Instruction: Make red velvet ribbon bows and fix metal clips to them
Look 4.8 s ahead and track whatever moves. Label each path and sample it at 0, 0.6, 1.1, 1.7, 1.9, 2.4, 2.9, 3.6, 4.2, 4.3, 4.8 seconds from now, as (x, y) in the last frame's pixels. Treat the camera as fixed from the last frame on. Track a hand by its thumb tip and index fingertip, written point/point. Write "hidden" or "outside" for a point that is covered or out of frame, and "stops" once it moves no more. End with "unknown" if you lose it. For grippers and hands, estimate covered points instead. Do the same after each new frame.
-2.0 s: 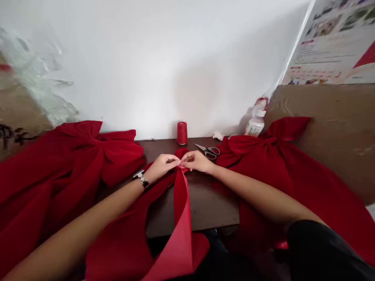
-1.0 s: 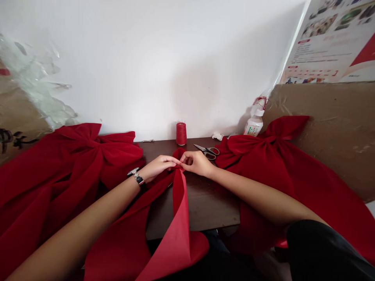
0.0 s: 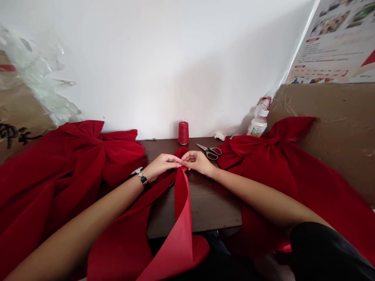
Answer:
left hand: (183, 166)/(184, 164) (182, 166)/(184, 164) (182, 166)/(184, 165) (183, 166)/(185, 165) (182, 163)/(183, 165) (183, 163)/(181, 166) (178, 157)/(175, 159) (180, 160)/(177, 164) (180, 157)/(181, 152) stops
right hand: (179, 166)/(182, 162) (181, 165)/(183, 163) (183, 164)/(182, 163) (184, 165)/(183, 164) (184, 164)/(183, 164) (183, 164)/(183, 164) (182, 169)/(184, 169) (182, 169)/(185, 168) (180, 165)/(179, 160) stops

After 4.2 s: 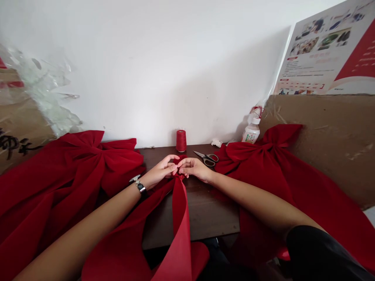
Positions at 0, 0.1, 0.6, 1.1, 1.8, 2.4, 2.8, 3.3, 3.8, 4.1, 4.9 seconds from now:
red velvet ribbon with long tails: (179, 190) (179, 191) (180, 191) (180, 190) (182, 191) (182, 193) (179, 195) (179, 196) stops
left hand: (178, 165)/(179, 159) (178, 165)/(179, 159) (179, 165)/(178, 161) (182, 170)/(181, 172) (183, 169)/(183, 173) (183, 171)/(183, 176) (180, 173)/(182, 177) (181, 173)/(181, 176) (182, 175)/(181, 179) stops
right hand: (178, 172)/(178, 167) (178, 173)/(177, 168) (178, 170)/(179, 169) (178, 166)/(182, 167) (179, 169)/(184, 163) (179, 169)/(183, 164) (183, 178)/(183, 173) (183, 172)/(186, 168) (179, 173)/(182, 170) (178, 174)/(181, 170) (178, 171)/(179, 165)

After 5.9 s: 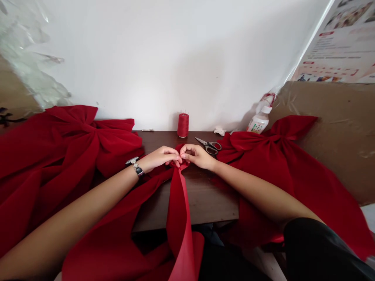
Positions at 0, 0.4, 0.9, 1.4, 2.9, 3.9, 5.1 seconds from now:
left hand: (180, 157)/(182, 163) (180, 157)/(180, 163) (179, 158)/(178, 162) (180, 157)/(179, 161) (177, 156)/(178, 159) (177, 155)/(179, 158) (176, 153)/(176, 157)

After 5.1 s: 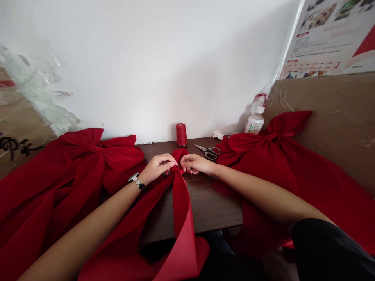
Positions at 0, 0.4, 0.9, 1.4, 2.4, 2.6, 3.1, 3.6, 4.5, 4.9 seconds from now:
left hand: (176, 163)/(176, 166) (175, 162)/(173, 169) (176, 165)/(172, 170) (181, 163)/(178, 170) (180, 158)/(178, 165) (180, 157)/(178, 163) (188, 171)/(181, 172) (184, 170)/(183, 169) (183, 173)/(184, 160) (182, 172)/(183, 159)
right hand: (182, 168)/(183, 166) (180, 164)/(180, 166) (181, 172)/(184, 173) (181, 163)/(184, 165) (179, 160)/(182, 162) (178, 169)/(177, 167) (177, 165)/(181, 165) (180, 160)/(182, 162) (210, 156)/(214, 153) (212, 152)/(215, 154)

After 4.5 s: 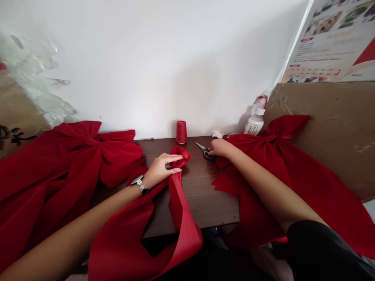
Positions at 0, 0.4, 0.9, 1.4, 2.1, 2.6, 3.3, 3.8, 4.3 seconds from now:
black-handled scissors: (206, 150) (207, 145) (201, 165) (196, 166) (196, 164) (195, 164) (194, 164) (195, 164) (196, 159)
left hand: (182, 170)/(183, 157) (181, 169)/(182, 156) (179, 171)/(180, 157) (178, 171)/(179, 156) (178, 172)/(179, 157) (178, 172)/(179, 156) (178, 172)/(178, 156) (177, 172)/(178, 150) (171, 161)/(171, 161)
right hand: (209, 155)/(213, 152) (211, 150)/(214, 153) (212, 174)/(210, 167) (202, 177)/(205, 167) (203, 173)/(207, 163) (200, 174)/(204, 164) (198, 174)/(205, 163) (199, 174)/(205, 163) (201, 169)/(206, 160)

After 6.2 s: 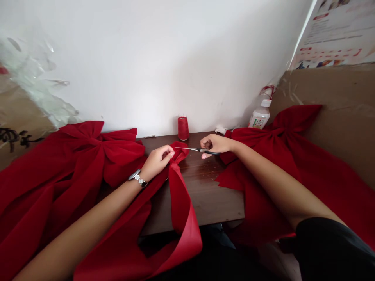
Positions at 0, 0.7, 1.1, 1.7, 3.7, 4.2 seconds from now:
black-handled scissors: (197, 150) (193, 156) (192, 157) (191, 157) (206, 130) (199, 143)
left hand: (174, 153)/(173, 157) (169, 149)/(171, 152) (170, 150)/(171, 154) (170, 150)/(171, 154) (133, 126)/(136, 123) (166, 156)/(168, 160)
right hand: (202, 161)/(208, 151) (196, 166)/(203, 156) (196, 166)/(202, 157) (194, 168)/(201, 158) (205, 137)/(209, 137) (200, 138)/(198, 138)

